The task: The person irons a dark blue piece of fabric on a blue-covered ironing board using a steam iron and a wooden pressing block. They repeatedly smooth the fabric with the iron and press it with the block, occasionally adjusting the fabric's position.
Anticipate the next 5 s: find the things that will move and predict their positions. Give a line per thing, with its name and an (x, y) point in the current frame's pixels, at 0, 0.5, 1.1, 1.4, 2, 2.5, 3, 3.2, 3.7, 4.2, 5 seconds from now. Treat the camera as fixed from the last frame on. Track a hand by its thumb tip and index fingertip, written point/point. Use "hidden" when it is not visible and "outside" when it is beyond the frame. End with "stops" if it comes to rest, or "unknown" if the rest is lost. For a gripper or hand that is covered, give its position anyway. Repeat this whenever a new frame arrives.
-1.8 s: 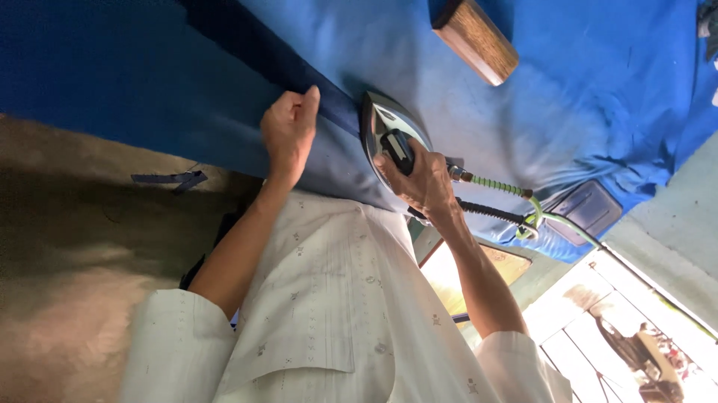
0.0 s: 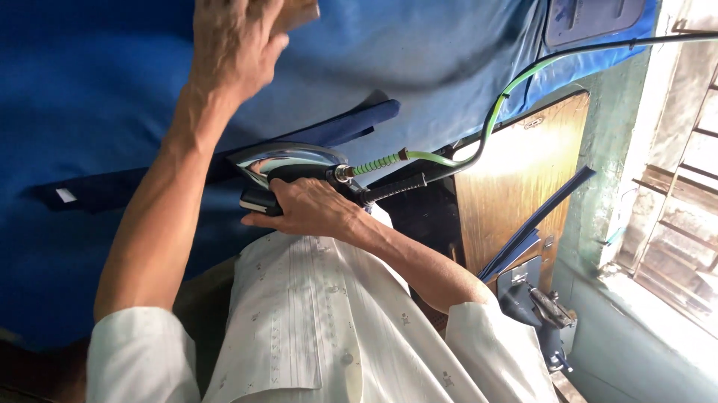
steam iron with black handle: (294, 177) (372, 168) (389, 135) (425, 154) (486, 88) (485, 68) (484, 72) (483, 74) (484, 88) (471, 144) (427, 127)
wooden pressing block: hidden (304, 133) (307, 136) (331, 134) (336, 137) (331, 137) (260, 155) stops
dark blue fabric strip: (219, 168) (219, 168) (219, 168) (219, 168) (219, 168) (219, 168) (219, 168) (215, 175) (211, 171) (215, 170) (233, 168)
right hand: (248, 221)/(290, 205) (342, 217)/(362, 193) (363, 165)/(391, 155) (402, 164)/(428, 170) (505, 37)/(499, 74) (509, 9)/(502, 21) (505, 9)/(493, 36) (500, 20)/(491, 47) (475, 55)/(481, 79) (448, 186)/(462, 159) (408, 163)/(429, 140)

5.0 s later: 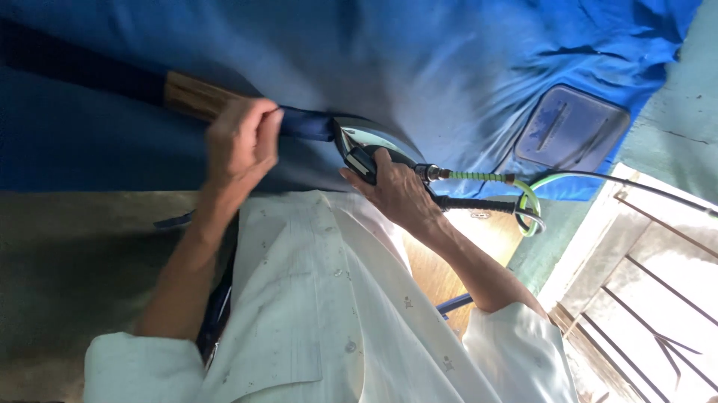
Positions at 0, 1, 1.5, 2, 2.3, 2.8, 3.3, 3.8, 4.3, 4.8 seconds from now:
steam iron with black handle: (379, 157) (391, 164) (511, 184) (534, 155) (537, 153) (460, 161) (265, 100) (266, 94) (247, 97) (235, 97)
wooden pressing block: (211, 101) (229, 100) (335, 115) (341, 13) stops
dark blue fabric strip: (151, 87) (151, 87) (151, 87) (154, 96) (235, 112) (239, 110) (231, 104) (218, 106) (199, 101) (166, 90)
left hand: (281, 111)/(279, 111) (256, 118)/(262, 82) (349, 134)/(372, 113) (348, 136)/(338, 97) (383, 161)/(380, 132) (228, 100)/(248, 119) (248, 108)/(252, 116) (242, 111)/(246, 118) (213, 95)/(221, 111) (191, 95)/(173, 90)
right hand: (346, 180)/(377, 171) (360, 188)/(388, 184) (533, 149)/(520, 166) (593, 109)/(555, 151) (587, 119)/(561, 143) (459, 136)/(473, 128) (239, 118)/(285, 100) (239, 97)/(289, 105) (226, 119)/(268, 105) (218, 134)/(257, 114)

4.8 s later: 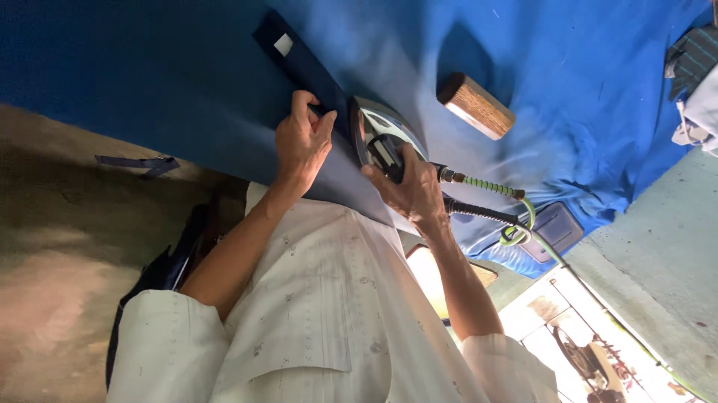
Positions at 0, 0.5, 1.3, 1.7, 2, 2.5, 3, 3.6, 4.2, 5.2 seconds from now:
steam iron with black handle: (389, 146) (383, 143) (377, 133) (358, 130) (366, 123) (340, 108) (340, 103) (338, 101) (350, 117) (329, 89)
dark blue fabric strip: (346, 121) (340, 118) (342, 112) (320, 93) (330, 102) (308, 79) (306, 80) (306, 82) (317, 90) (371, 148)
left hand: (332, 115)/(319, 105) (325, 97)/(319, 111) (314, 95)/(305, 83) (308, 72)/(297, 81) (305, 74)/(296, 88) (300, 72)/(289, 80) (285, 59)/(288, 64) (282, 62)/(287, 59) (294, 58)/(283, 74) (279, 58)/(262, 40)
right hand: (365, 171)/(396, 163) (362, 158)/(391, 160) (360, 141)/(381, 156) (328, 154)/(359, 158) (355, 130)/(373, 153) (309, 131)/(341, 137) (310, 121)/(338, 140) (307, 109)/(335, 130) (315, 133)/(349, 146) (289, 107)/(324, 130)

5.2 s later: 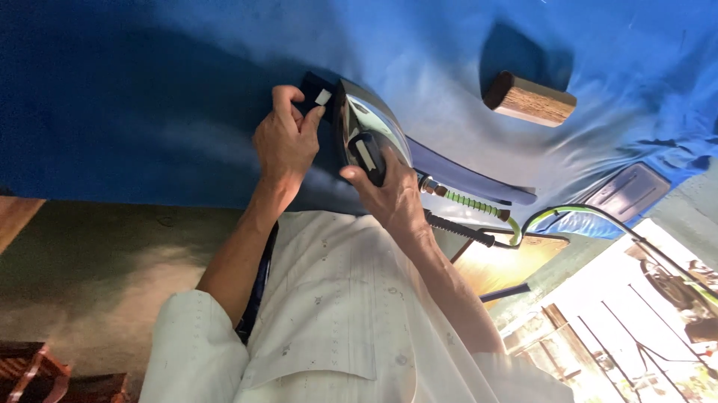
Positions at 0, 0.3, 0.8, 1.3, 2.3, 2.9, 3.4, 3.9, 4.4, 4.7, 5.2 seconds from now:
steam iron with black handle: (372, 137) (362, 142) (377, 158) (355, 158) (381, 188) (483, 218) (449, 164) (420, 162) (413, 155) (407, 153) (388, 157)
wooden pressing block: (531, 100) (531, 100) (531, 100) (514, 114) (361, 100) (352, 125) (255, 41) (212, 46) stops
dark blue fabric strip: (417, 157) (412, 156) (412, 156) (412, 156) (412, 156) (412, 156) (412, 156) (351, 111) (349, 114) (342, 111) (420, 156)
left hand: (319, 110)/(301, 100) (290, 89)/(285, 91) (494, 86)/(489, 70) (485, 113)/(522, 105) (355, 129)/(401, 100) (343, 138)/(392, 137) (292, 83)/(290, 54) (336, 103)/(331, 117) (328, 109)/(332, 117) (326, 110)/(327, 116) (290, 103)/(293, 100)
right hand: (341, 168)/(374, 171) (315, 156)/(351, 164) (307, 153)/(329, 135) (291, 165)/(300, 159) (317, 202)/(343, 190) (464, 209)/(456, 203) (420, 169)/(420, 152) (384, 184)/(416, 169) (378, 178)/(408, 171) (371, 179)/(401, 171) (343, 187)/(373, 180)

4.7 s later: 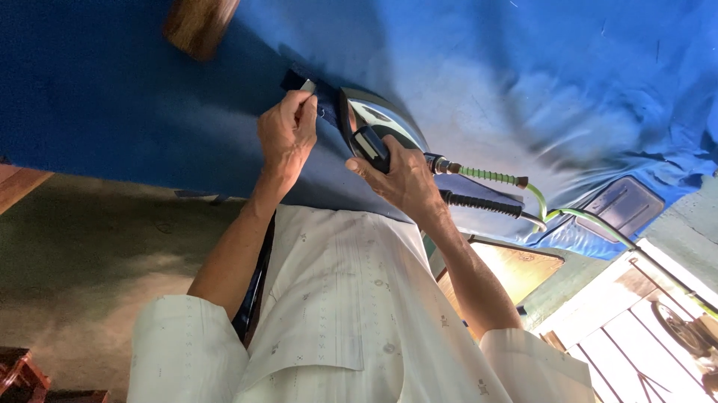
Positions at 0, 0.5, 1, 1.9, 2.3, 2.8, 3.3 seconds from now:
steam iron with black handle: (381, 134) (360, 134) (386, 165) (601, 254) (626, 247) (636, 249) (624, 256)
wooden pressing block: (200, 22) (200, 22) (291, 85) (406, 165) (413, 168) (414, 168) outside
dark blue fabric strip: (332, 110) (405, 157) (405, 157) (405, 157) (405, 157) (405, 157) (417, 163)
left hand: (311, 98)/(312, 105) (273, 83)/(276, 82) unknown
right hand: (349, 163)/(381, 161) (319, 166)/(351, 166) (333, 189)/(362, 185) (641, 234)/(611, 246) (680, 238)/(640, 244) (597, 251)/(593, 247) (391, 234)/(385, 224)

